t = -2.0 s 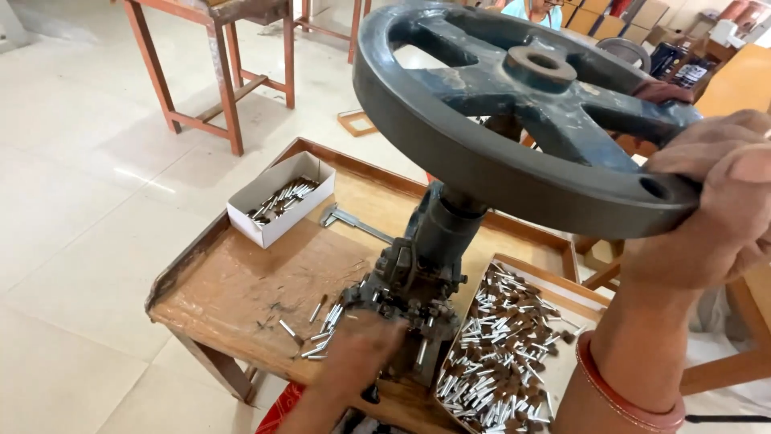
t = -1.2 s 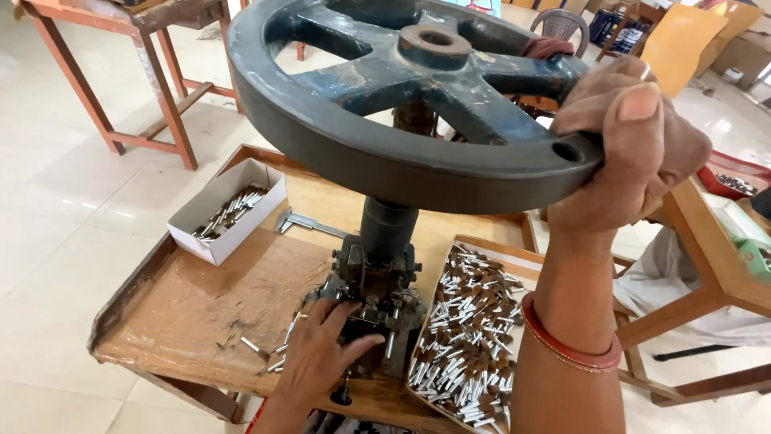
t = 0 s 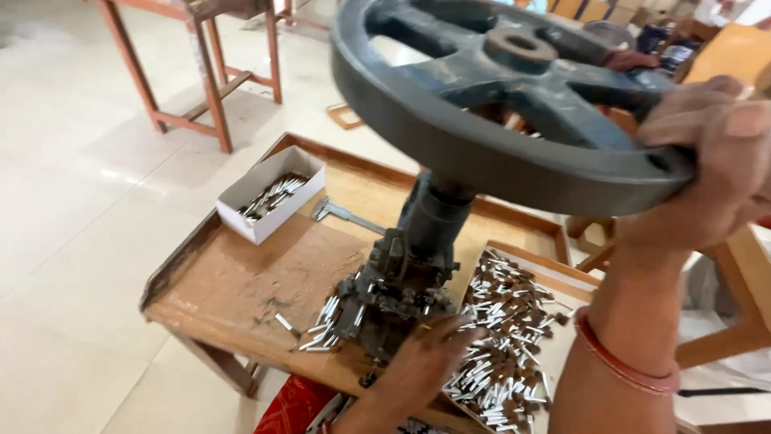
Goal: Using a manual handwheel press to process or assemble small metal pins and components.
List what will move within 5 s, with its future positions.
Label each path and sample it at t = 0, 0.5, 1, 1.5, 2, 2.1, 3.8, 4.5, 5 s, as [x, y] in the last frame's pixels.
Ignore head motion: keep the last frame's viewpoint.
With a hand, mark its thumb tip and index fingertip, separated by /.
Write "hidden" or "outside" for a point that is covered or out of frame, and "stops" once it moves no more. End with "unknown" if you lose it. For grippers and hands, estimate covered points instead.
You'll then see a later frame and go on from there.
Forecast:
dark blue press handwheel: [516, 90] [513, 93] [505, 95] [512, 96] [491, 95] [506, 94] hidden [511, 86] [537, 94]
metal pin with brown bristles: [288, 325] [290, 324] [391, 310] hidden hidden hidden hidden hidden hidden
metal pin with brown bristles: hidden hidden hidden hidden hidden hidden [276, 282] [393, 306] hidden
left hand: [444, 337]/[466, 329] [264, 331]/[274, 318] [393, 316]/[383, 309] [402, 350]/[395, 306] [406, 332]/[394, 314] [406, 325]/[401, 310] [259, 290]/[256, 288] [405, 326]/[389, 294] [404, 329]/[397, 306]
right hand: [731, 126]/[654, 164] [639, 116]/[635, 133] [725, 125]/[641, 158] [726, 133]/[630, 154] [460, 118]/[477, 167] [652, 142]/[595, 169] unknown

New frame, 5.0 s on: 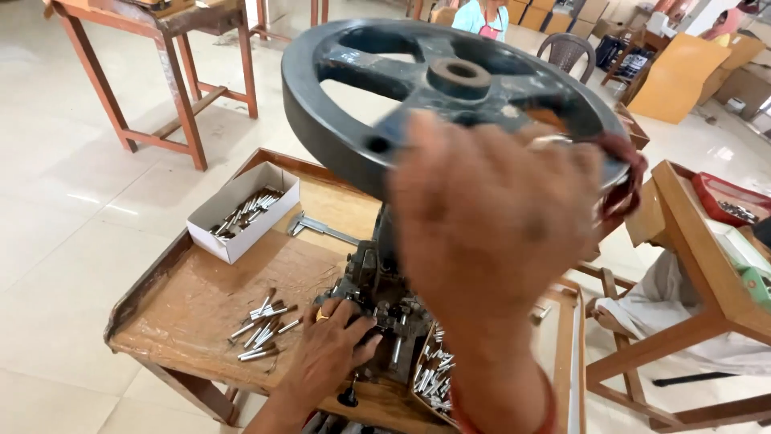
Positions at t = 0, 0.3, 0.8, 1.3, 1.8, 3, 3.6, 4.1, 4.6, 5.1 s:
dark blue press handwheel: [455, 108] [415, 90] [438, 94] [440, 101] [432, 95] [432, 108] [436, 107] [434, 103] [440, 115] [441, 104]
metal pin with brown bristles: hidden hidden [261, 310] [335, 318] [369, 311] hidden hidden hidden hidden hidden
left hand: [377, 339]/[370, 316] [366, 330]/[367, 313] [270, 309]/[265, 307] [329, 321]/[324, 313] [376, 350]/[364, 304] [257, 324]/[255, 319] [364, 327]/[357, 321] [373, 362]/[366, 311] [378, 349]/[370, 322] [415, 345]/[428, 336]
right hand: [452, 133]/[456, 174] [541, 130]/[508, 171] [610, 130]/[552, 169] [626, 125]/[576, 164] [620, 121]/[547, 150] [648, 123]/[580, 152] [623, 128]/[553, 168] [620, 132]/[545, 160] [457, 136]/[470, 193] [604, 128]/[551, 163]

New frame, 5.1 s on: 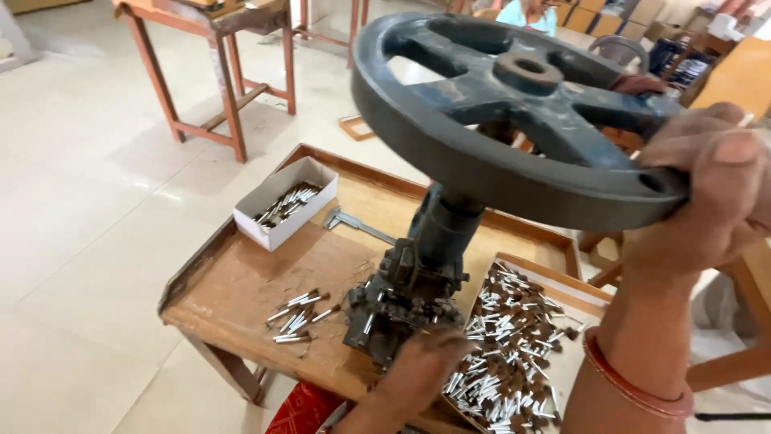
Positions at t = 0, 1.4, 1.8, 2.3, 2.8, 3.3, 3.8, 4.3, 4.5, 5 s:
dark blue press handwheel: [524, 111] [525, 108] [541, 122] [529, 102] [524, 102] [524, 106] [541, 99] [521, 104] [518, 105] [598, 129]
left hand: [454, 349]/[466, 342] [416, 352]/[408, 302] [415, 341]/[408, 323] [479, 362]/[478, 346] [286, 318]/[280, 314] [414, 338]/[399, 301] [413, 350]/[406, 310] [406, 331]/[402, 314] [451, 356]/[458, 341] unknown
right hand: [710, 148]/[636, 180] [731, 152]/[628, 172] [474, 130]/[494, 198] [711, 137]/[651, 169] [686, 150]/[640, 165] [729, 150]/[626, 168] [731, 154]/[638, 184] [633, 143]/[576, 177] [680, 138]/[605, 168] [600, 168]/[599, 140]

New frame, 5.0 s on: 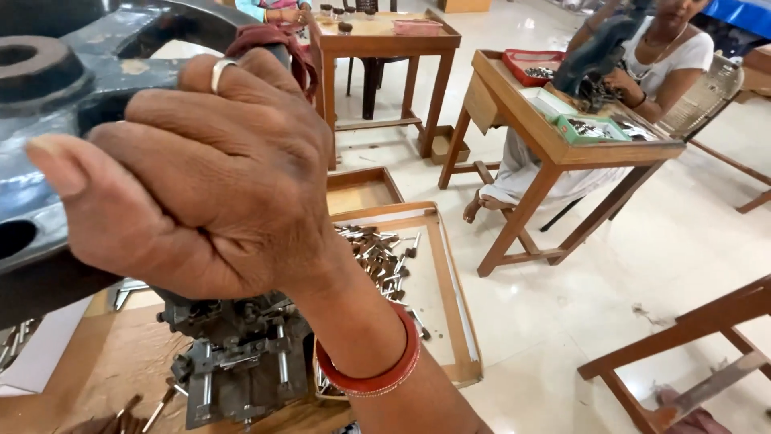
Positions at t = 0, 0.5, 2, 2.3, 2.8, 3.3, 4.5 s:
dark blue press handwheel: [42, 127] [58, 149] outside [47, 123] outside outside outside
right hand: [89, 176]/[90, 132] [124, 165]/[135, 150] outside [196, 150]/[223, 180] [213, 119]/[216, 152] [138, 137]/[154, 167] [156, 141]/[166, 159]

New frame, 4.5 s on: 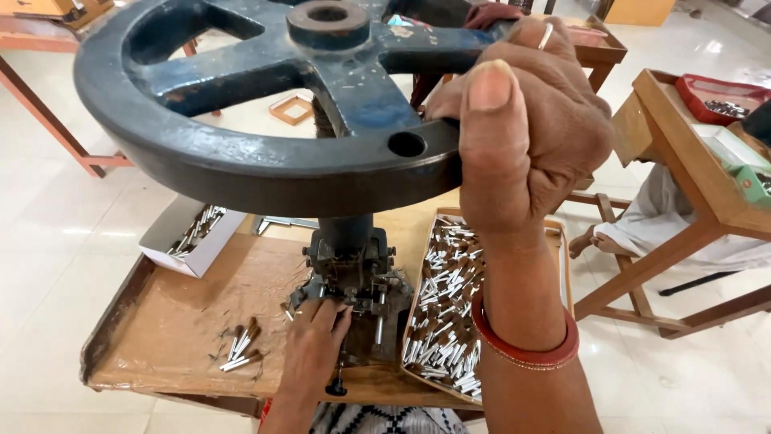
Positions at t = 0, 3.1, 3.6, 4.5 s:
dark blue press handwheel: [316, 78] [366, 56] [350, 61] [363, 86]
left hand: [347, 310]/[339, 306] [223, 348]/[209, 338] [231, 351]/[223, 350] [367, 339]/[347, 300]
right hand: [498, 83]/[446, 106] [396, 114]/[410, 126] [451, 156]/[437, 140] [565, 109]/[504, 113]

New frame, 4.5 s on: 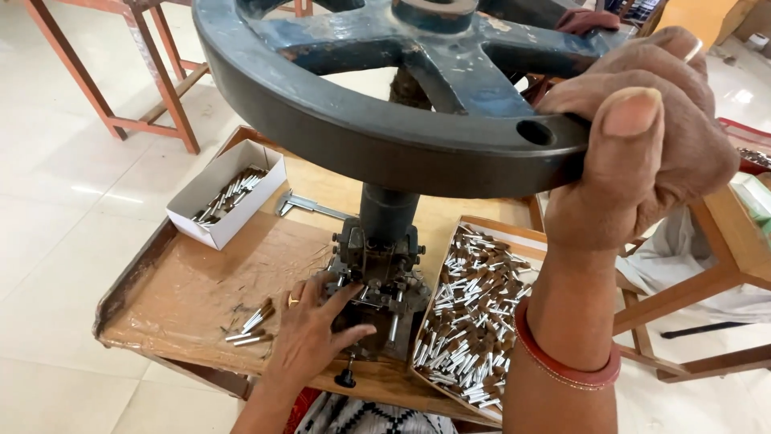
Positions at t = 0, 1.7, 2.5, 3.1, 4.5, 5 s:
dark blue press handwheel: [424, 60] [445, 50] [431, 59] [427, 60] [431, 62] [452, 52]
left hand: [372, 327]/[357, 286] [238, 324]/[239, 320] [380, 340]/[367, 291] [380, 318]/[369, 296] [383, 328]/[354, 288] [381, 340]/[373, 292]
right hand: [633, 101]/[558, 107] [635, 102]/[584, 125] [669, 89]/[566, 126] [580, 117]/[531, 151] [653, 97]/[564, 123] [706, 94]/[590, 131]

